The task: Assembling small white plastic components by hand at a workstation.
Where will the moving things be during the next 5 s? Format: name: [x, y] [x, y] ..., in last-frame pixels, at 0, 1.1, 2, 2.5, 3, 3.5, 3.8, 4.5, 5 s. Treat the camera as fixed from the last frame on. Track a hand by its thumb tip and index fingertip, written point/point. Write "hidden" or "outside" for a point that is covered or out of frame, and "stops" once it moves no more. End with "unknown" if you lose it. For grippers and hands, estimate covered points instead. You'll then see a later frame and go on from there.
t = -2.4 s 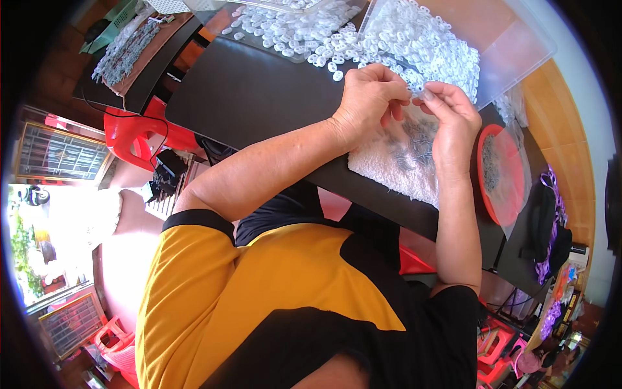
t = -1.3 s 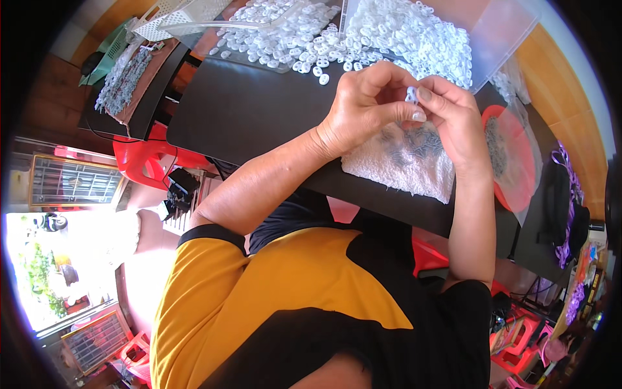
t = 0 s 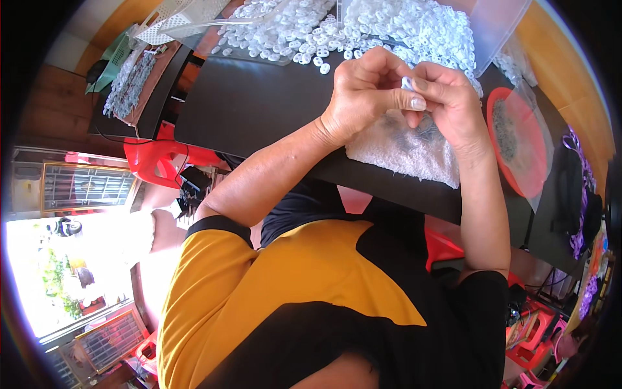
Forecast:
small white oval plastic component: [407, 84] [405, 75] [405, 75] [417, 67] [410, 70] stops
left hand: [419, 105]/[408, 80] [397, 66]/[396, 72] [398, 71]/[400, 76] [396, 66]/[396, 73] [401, 69]/[401, 74] [400, 70]/[400, 76] [397, 70]/[400, 77] [401, 65]/[402, 66] [407, 80]/[407, 66]
right hand: [417, 76]/[409, 89] [415, 64]/[409, 71] [410, 67]/[405, 72] [420, 61]/[414, 65] [417, 64]/[410, 68] [414, 64]/[407, 69] [412, 66]/[408, 74] [415, 65]/[411, 75] [415, 64]/[413, 79]

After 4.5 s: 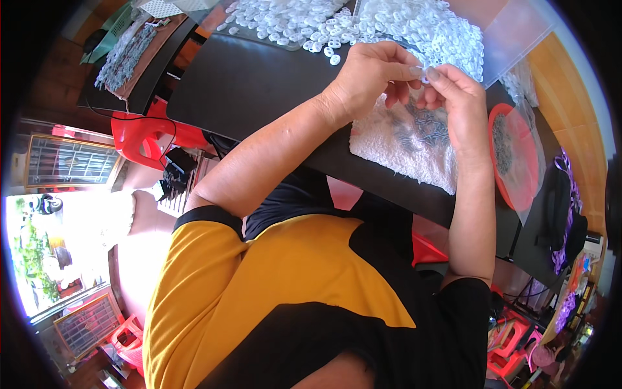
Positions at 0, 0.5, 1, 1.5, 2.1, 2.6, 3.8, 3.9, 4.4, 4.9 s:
small white oval plastic component: [425, 77] [421, 75] [425, 80] [423, 83] [418, 88] [428, 70] [412, 81] [413, 81] [417, 80] hidden
left hand: [416, 69]/[417, 70] [420, 84]/[422, 71] [431, 95]/[426, 75] [432, 106]/[423, 78] [430, 112]/[421, 87] [426, 87]/[421, 71] [409, 77]/[406, 85] [408, 78]/[405, 86] [412, 79]/[407, 83] [405, 66]/[402, 76]
right hand: [431, 71]/[424, 80] [432, 71]/[426, 84] [436, 74]/[428, 88] [436, 76]/[423, 86] [430, 81]/[417, 92] [437, 71]/[428, 78] [421, 85]/[420, 83] [426, 81]/[423, 76] [420, 83]/[418, 79] [450, 78]/[446, 72]

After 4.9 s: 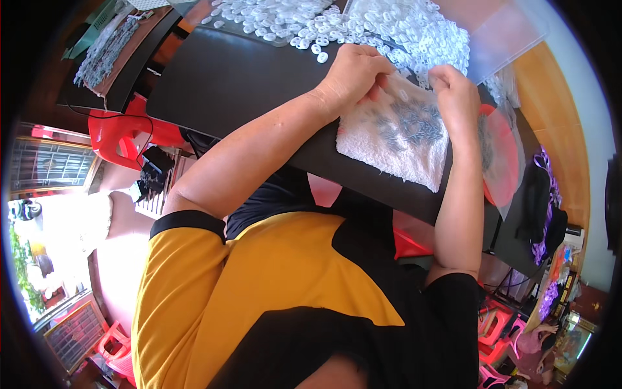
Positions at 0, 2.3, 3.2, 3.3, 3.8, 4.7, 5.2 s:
small white oval plastic component: hidden [417, 70] [414, 73] [413, 73] [414, 73] [403, 75] [411, 83]
left hand: [392, 67]/[388, 76] [395, 70]/[393, 77] [402, 72]/[396, 77] [400, 73]/[395, 78] [407, 75]/[401, 70] [399, 79]/[398, 68] [413, 97]/[412, 75]
right hand: [435, 79]/[431, 73] [421, 71]/[417, 70] [422, 75]/[416, 70] [421, 76]/[415, 70] [425, 77]/[419, 71] [414, 76]/[407, 70] [425, 77]/[413, 81]

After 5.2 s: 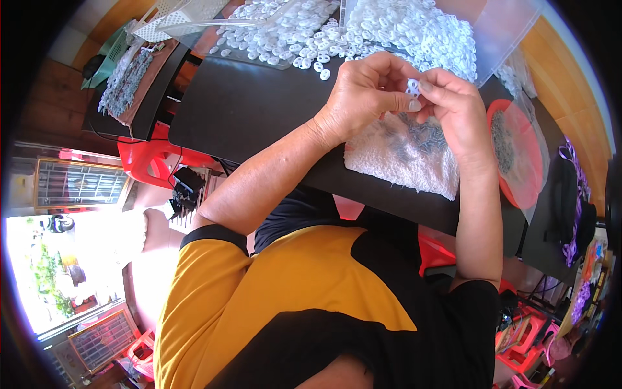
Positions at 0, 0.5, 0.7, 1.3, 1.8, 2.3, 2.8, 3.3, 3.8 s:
left hand: [416, 103]/[413, 80] [418, 113]/[410, 83] [418, 109]/[408, 82] [420, 113]/[410, 89] [415, 113]/[408, 89] [422, 104]/[413, 85] [411, 88]/[404, 74] outside [386, 75]/[384, 69]
right hand: [426, 79]/[415, 86] [423, 81]/[410, 89] [419, 83]/[407, 92] [419, 86]/[403, 92] [418, 90]/[403, 96] [423, 80]/[409, 86] [422, 73]/[410, 82] [415, 88]/[417, 89] [414, 96]/[419, 93]

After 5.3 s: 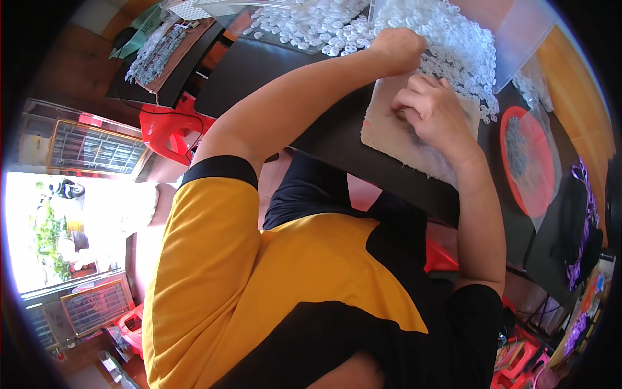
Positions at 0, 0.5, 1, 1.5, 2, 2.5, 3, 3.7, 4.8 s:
small white oval plastic component: hidden hidden [428, 86] [421, 80] [431, 79] [425, 78] [429, 79] [432, 72] [415, 73]
left hand: [410, 56]/[410, 51] [410, 58]/[412, 52] [420, 78]/[421, 89] [416, 76]/[417, 83] [404, 93]/[406, 85] [417, 70]/[418, 74] [426, 79]/[427, 73] [431, 75]/[426, 76] [412, 71]/[410, 68]
right hand: [405, 112]/[401, 108] [413, 101]/[413, 97] [432, 86]/[432, 63] [430, 84]/[430, 76] [437, 83]/[434, 75] [428, 81]/[428, 79] [439, 75]/[433, 76] [437, 71]/[435, 69] [418, 92]/[416, 88]

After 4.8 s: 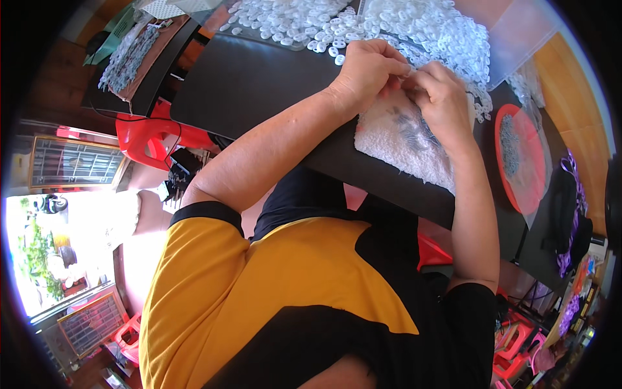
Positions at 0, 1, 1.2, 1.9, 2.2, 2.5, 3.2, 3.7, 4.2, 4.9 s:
small white oval plastic component: [410, 71] [417, 75] [422, 76] [420, 78] [435, 76] [427, 78] [427, 75] [430, 76] [437, 75] [427, 70]
left hand: [407, 68]/[405, 66] [410, 75]/[409, 78] [415, 72]/[415, 80] [413, 72]/[413, 78] [407, 95]/[406, 87] [410, 81]/[408, 77] [422, 73]/[424, 69] [423, 78]/[421, 78] [435, 84]/[433, 77] [420, 67]/[417, 69]
right hand: [413, 90]/[410, 87] [428, 80]/[426, 72] [432, 81]/[430, 68] [427, 81]/[429, 76] [439, 77]/[441, 74] [434, 76]/[434, 75] [433, 71]/[434, 69] [437, 70]/[437, 68] [446, 73]/[441, 70] [432, 72]/[429, 72]

